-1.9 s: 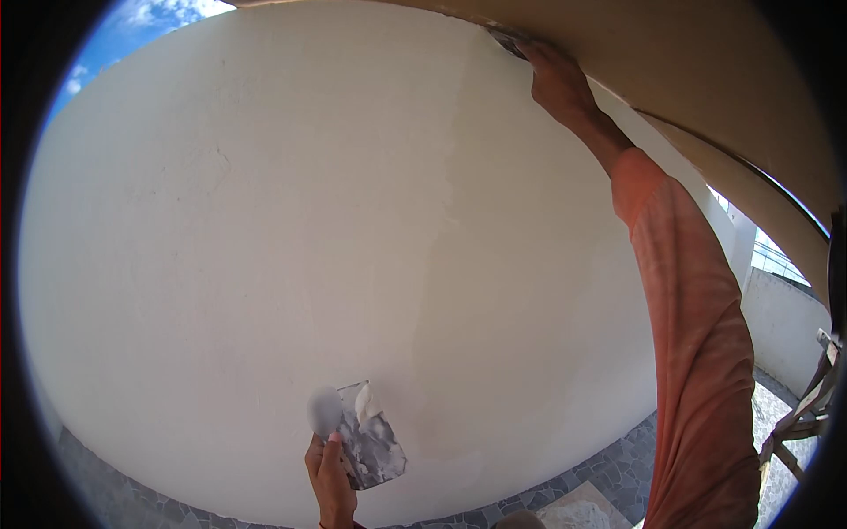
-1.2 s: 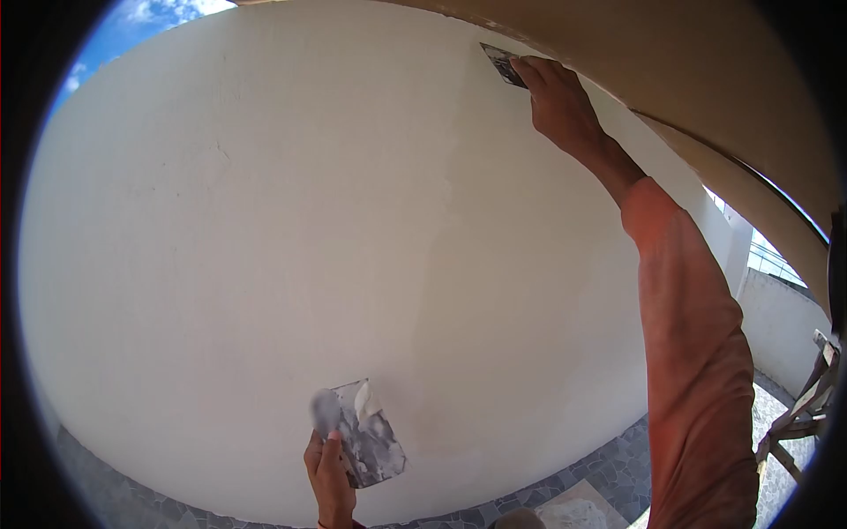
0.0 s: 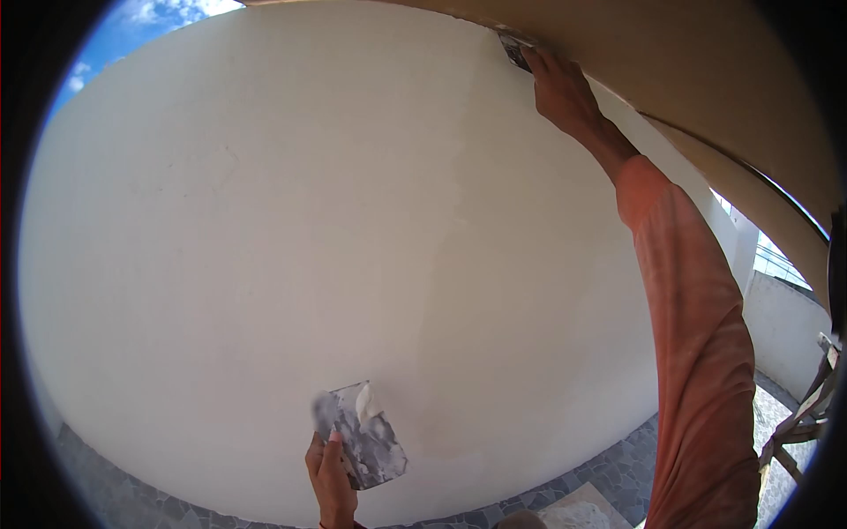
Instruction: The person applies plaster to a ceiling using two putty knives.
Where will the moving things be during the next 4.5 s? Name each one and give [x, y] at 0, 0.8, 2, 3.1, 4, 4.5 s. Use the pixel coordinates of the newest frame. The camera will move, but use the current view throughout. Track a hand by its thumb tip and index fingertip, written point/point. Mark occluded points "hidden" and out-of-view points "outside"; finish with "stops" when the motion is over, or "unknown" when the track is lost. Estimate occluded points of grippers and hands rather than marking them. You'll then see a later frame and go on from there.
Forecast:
dark metal putty blade: [517, 50] [530, 59] [533, 97] [559, 88] [528, 123] [521, 86]
right hand: [541, 77]/[525, 49] [558, 87]/[538, 57] [551, 126]/[543, 100] [570, 121]/[567, 101] [559, 143]/[537, 118] [543, 113]/[532, 89]

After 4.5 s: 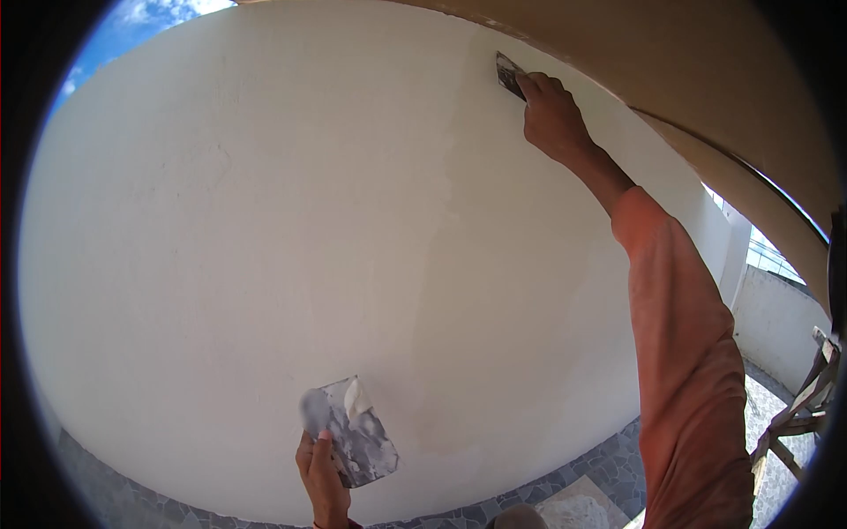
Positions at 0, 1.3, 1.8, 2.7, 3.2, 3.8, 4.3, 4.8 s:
dark metal putty blade: [511, 75] [553, 74] [553, 76] [549, 82] [529, 104] [515, 74] [577, 95] [512, 71]
right hand: [533, 102]/[522, 78] [568, 101]/[560, 76] [574, 98]/[561, 72] [561, 107]/[557, 86] [549, 134]/[540, 101] [517, 104]/[525, 93] [570, 113]/[578, 104] [518, 105]/[522, 90]

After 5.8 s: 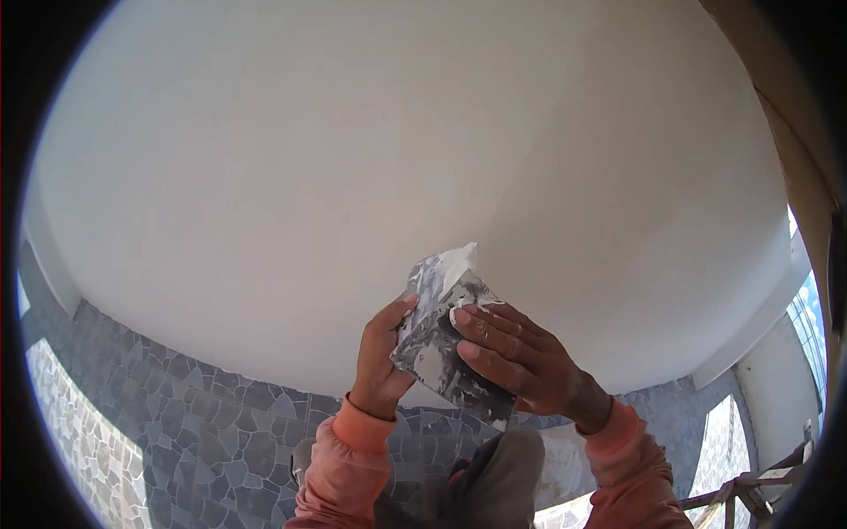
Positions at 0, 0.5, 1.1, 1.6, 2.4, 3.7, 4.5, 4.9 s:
wide gray metal putty blade: [441, 280] [422, 298] [482, 316] [507, 315] [519, 321] [485, 334] [461, 306] [462, 305]
dark metal putty blade: [450, 360] [544, 332] [517, 358] [533, 343] [554, 342] [550, 320] [568, 332] [538, 325]
left hand: [405, 303]/[429, 290] [390, 293]/[404, 272] [469, 349]/[471, 321] [489, 347]/[497, 319] [491, 380]/[517, 317] [460, 332]/[479, 313] [438, 319]/[443, 290] [443, 315]/[446, 287]
right hand: [485, 374]/[462, 343] [548, 360]/[544, 337] [517, 371]/[512, 359] [538, 353]/[533, 346] [560, 350]/[551, 345] [552, 350]/[562, 303] [589, 360]/[582, 327] [568, 342]/[547, 320]

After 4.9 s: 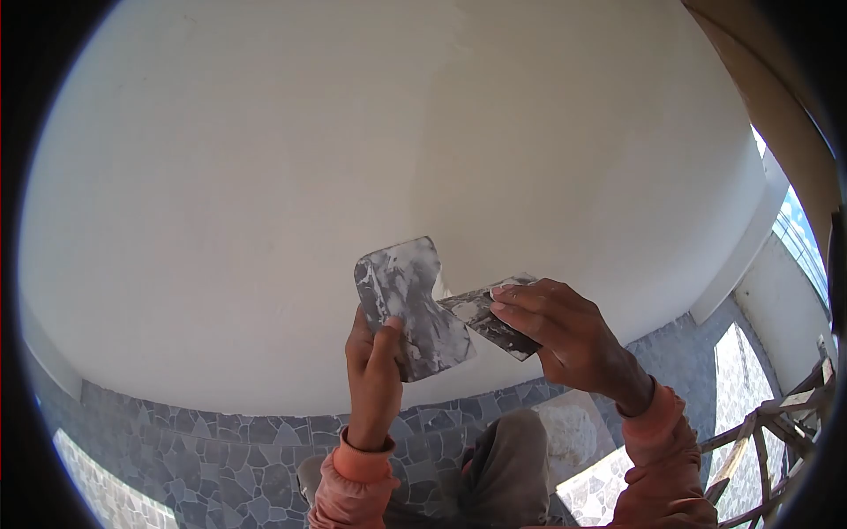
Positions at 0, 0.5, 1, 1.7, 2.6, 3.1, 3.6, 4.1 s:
dark metal putty blade: [495, 315] [493, 331] [673, 4] outside outside outside outside outside
left hand: [394, 323]/[394, 292] [392, 322]/[397, 294] [394, 326]/[396, 291] [387, 320]/[383, 281] stops
right hand: [534, 326]/[501, 310] [531, 324]/[496, 322] [691, 20]/[682, 12] outside outside outside outside [653, 2]/outside

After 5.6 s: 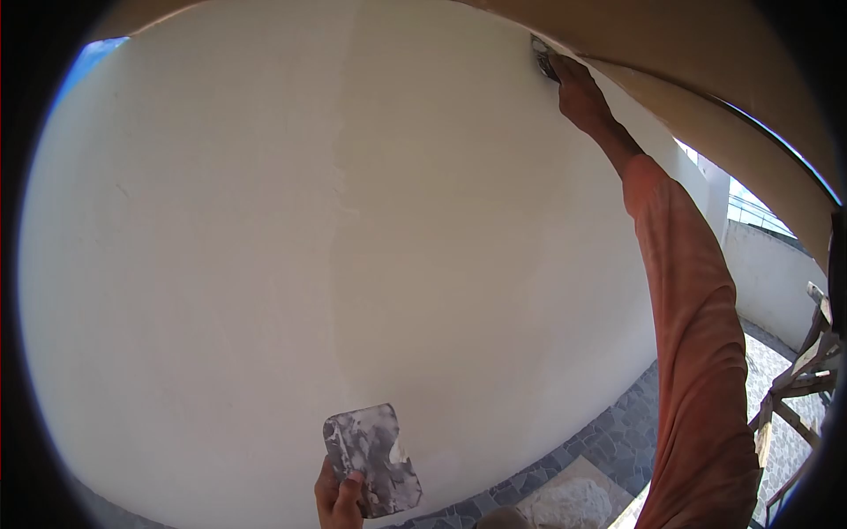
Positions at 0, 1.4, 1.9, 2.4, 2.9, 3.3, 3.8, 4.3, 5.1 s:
dark metal putty blade: [545, 58] [579, 73] [521, 58] [570, 69] [505, 53] [567, 72] [498, 87] [569, 81] [557, 81]
right hand: [565, 82]/[550, 54] [575, 91]/[580, 85] [535, 78]/[524, 66] [569, 86]/[572, 80] [523, 74]/[514, 60] [565, 87]/[569, 80] [525, 111]/[508, 88] [567, 97]/[568, 83] [568, 99]/[558, 75]

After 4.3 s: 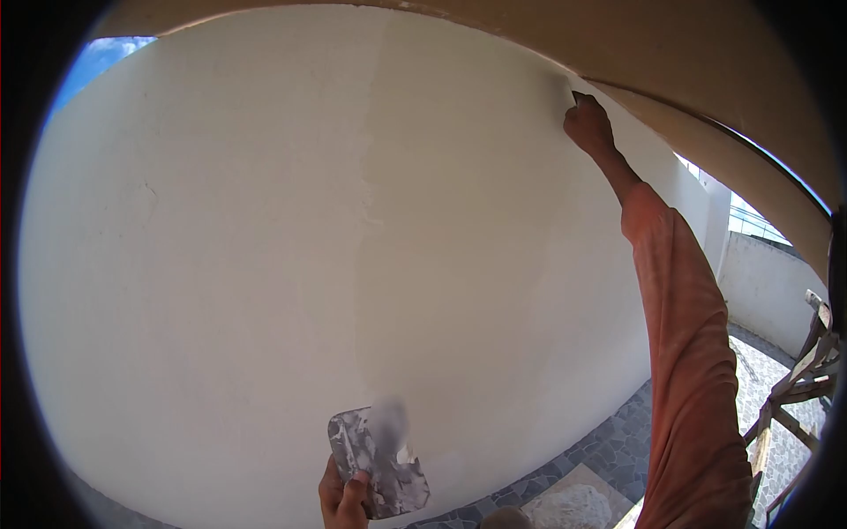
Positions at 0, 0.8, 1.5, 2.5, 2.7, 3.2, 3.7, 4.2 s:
dark metal putty blade: [573, 94] [562, 95] [556, 94] [537, 112] [509, 65] [498, 85] [558, 99] [470, 131]
right hand: [571, 110]/[572, 96] [572, 112]/[563, 89] [558, 108]/[557, 95] [550, 132]/[534, 108] [533, 88]/[515, 65] [523, 107]/[504, 81] [559, 117]/[559, 102] [502, 155]/[486, 131]

